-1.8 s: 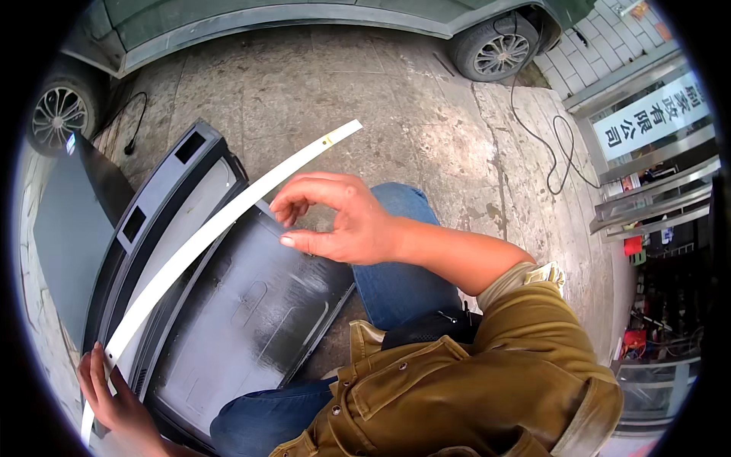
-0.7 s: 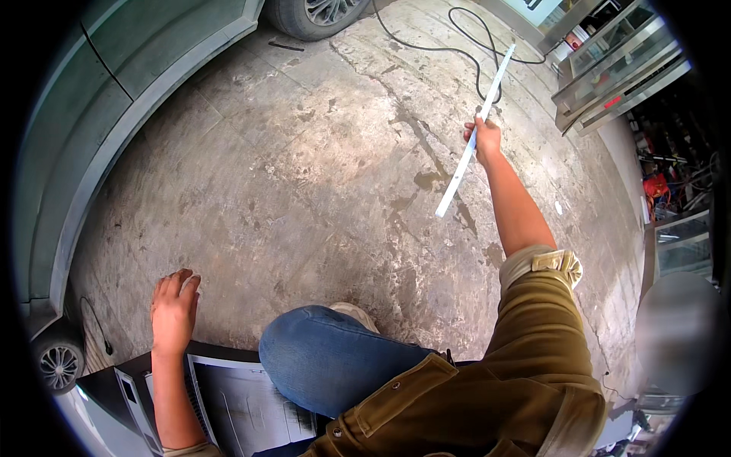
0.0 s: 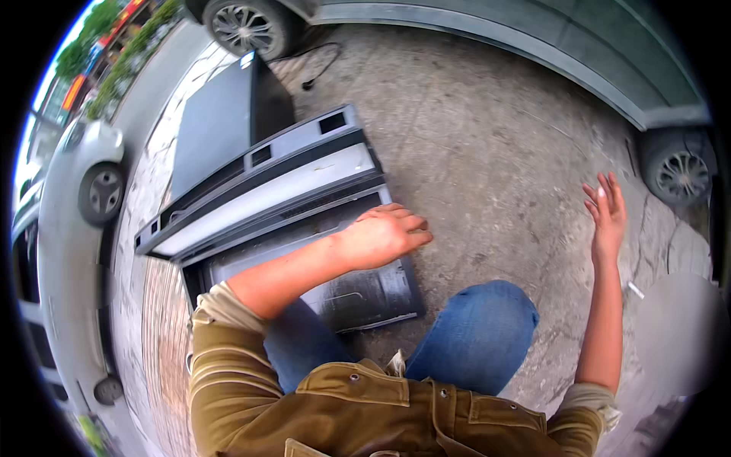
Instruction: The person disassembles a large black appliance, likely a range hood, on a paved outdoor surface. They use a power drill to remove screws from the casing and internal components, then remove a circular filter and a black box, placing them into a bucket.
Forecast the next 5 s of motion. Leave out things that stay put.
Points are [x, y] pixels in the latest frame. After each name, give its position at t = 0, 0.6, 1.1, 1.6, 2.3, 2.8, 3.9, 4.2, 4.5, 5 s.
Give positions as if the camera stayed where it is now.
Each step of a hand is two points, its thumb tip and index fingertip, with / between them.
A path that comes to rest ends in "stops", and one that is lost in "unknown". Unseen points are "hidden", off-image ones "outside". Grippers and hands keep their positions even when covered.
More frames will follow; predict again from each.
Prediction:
long white LED strip: [635, 290] [635, 290] [635, 290] [635, 290] [635, 290] [635, 290] [635, 290] [635, 283] [637, 281] [648, 322]
left hand: [411, 246]/[425, 236] [302, 282]/[305, 272] [292, 305]/[293, 289] [310, 329]/[312, 313] outside [665, 387]/[655, 392] [652, 291]/[652, 286] [645, 297]/[646, 288] [643, 297]/[645, 288] [671, 350]/[669, 348]
right hand: [603, 189]/[610, 173] [275, 149]/[276, 126] [282, 151]/[280, 139] [275, 150]/[275, 134] [341, 96]/[345, 83] [196, 262]/[190, 239] [493, 191]/[407, 198] [567, 104]/[510, 102] [605, 122]/[551, 115] [540, 436]/[515, 430]

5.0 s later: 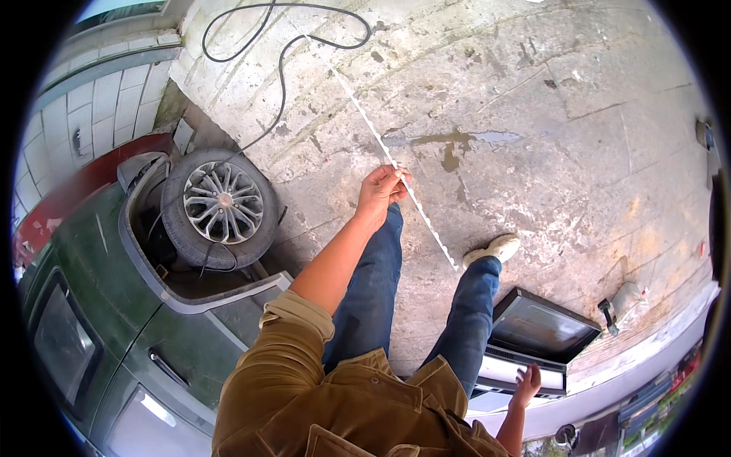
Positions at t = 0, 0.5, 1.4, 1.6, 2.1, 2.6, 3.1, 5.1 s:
left hand: [401, 170]/[403, 172] [606, 364]/[607, 361] unknown
right hand: [530, 370]/[533, 364] [586, 435]/[602, 426] unknown

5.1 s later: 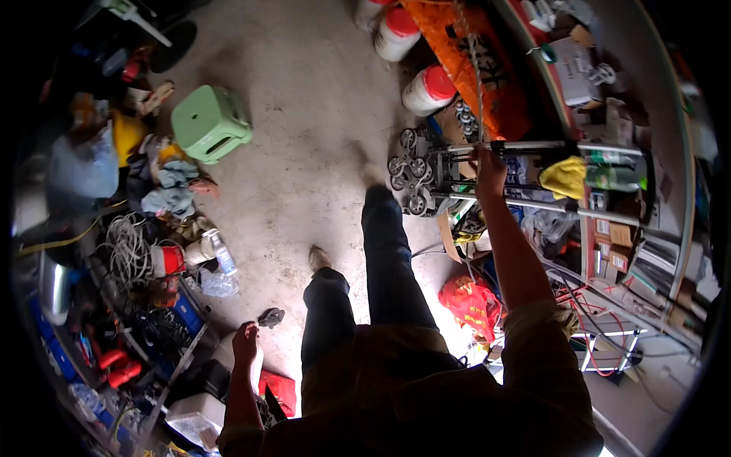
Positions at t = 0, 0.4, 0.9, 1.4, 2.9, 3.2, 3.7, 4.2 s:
long white LED strip: [474, 63] [509, 41] hidden hidden hidden hidden hidden hidden
left hand: [254, 328]/[255, 326] [286, 306]/[287, 306] [289, 296]/[289, 301] [330, 349]/[335, 349] [426, 430]/[427, 426] [405, 445]/[405, 441] outside outside
right hand: [481, 146]/[473, 151] [506, 70]/[502, 73] [521, 67]/[522, 67] [446, 93]/[446, 86] outside outside [250, 456]/[249, 454] [237, 429]/[241, 426]

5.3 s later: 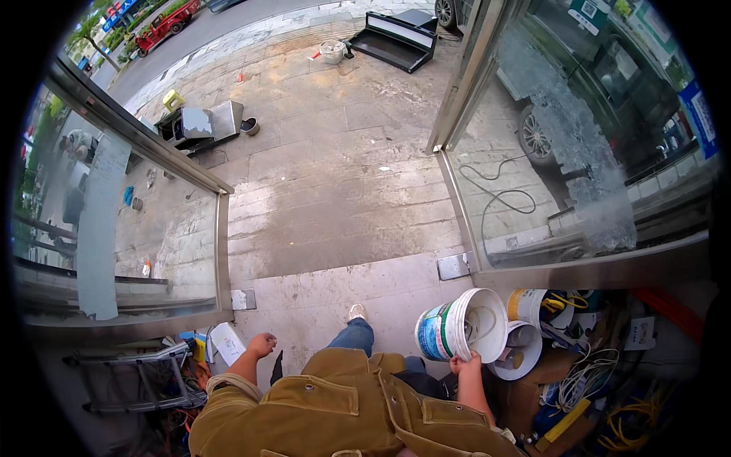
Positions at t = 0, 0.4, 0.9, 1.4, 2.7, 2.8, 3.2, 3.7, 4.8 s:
white bucket with green-blue label: [464, 327] [432, 205] [400, 131] [392, 106] [363, 57] stops
left hand: [274, 340]/[274, 340] [230, 276]/[231, 276] [241, 265]/[239, 268] [250, 156]/[249, 156] [316, 66]/[317, 68] [317, 65]/[318, 67] [324, 54]/[325, 56] [364, 46]/[364, 48] [409, 33]/[408, 37]
right hand: [471, 352]/[463, 349] [445, 223]/[438, 228] [411, 130]/[407, 135] [401, 99]/[400, 105] [379, 44]/[385, 46] [382, 44]/[387, 45] [420, 49]/[424, 51] [455, 45]/[458, 48] [439, 15]/[442, 17]

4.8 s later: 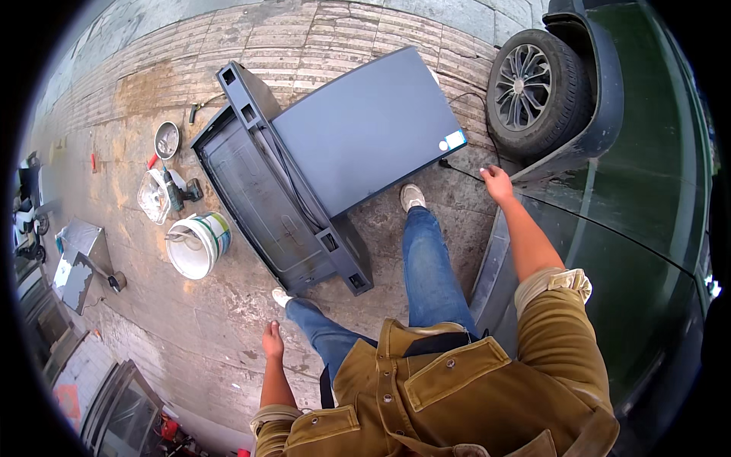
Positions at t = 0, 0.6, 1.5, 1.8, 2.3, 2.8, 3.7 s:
large black range hood: [314, 166] [327, 167] [338, 167] [334, 167] [348, 174] [319, 187] [233, 258]
left hand: [274, 323]/[274, 322] [342, 245]/[318, 254] [341, 238]/[325, 245] [342, 238]/[325, 248] [342, 250]/[323, 264] [323, 283]/[299, 288] [244, 314]/[246, 307]
right hand: [481, 171]/[488, 170] [454, 118]/[459, 121] [438, 89]/[439, 96] [438, 89]/[438, 96] [461, 93]/[457, 99] [507, 60]/[499, 68] [103, 327]/[101, 295]

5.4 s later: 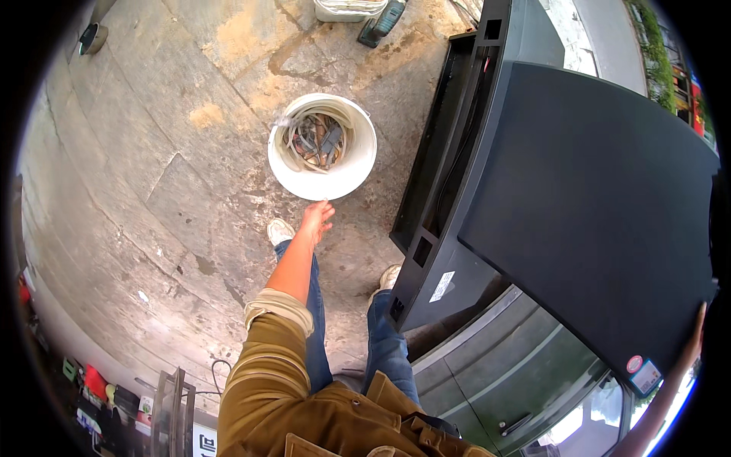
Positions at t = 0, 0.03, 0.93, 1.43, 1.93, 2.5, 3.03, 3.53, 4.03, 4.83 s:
large black range hood: [538, 189] [538, 189] [529, 178] [534, 168] [514, 154] [441, 107] [496, 97] [482, 83] stops
left hand: [326, 199]/[325, 199] [330, 204]/[329, 205] [153, 326]/[153, 315] [65, 254]/[72, 243] [40, 232]/[48, 221] unknown

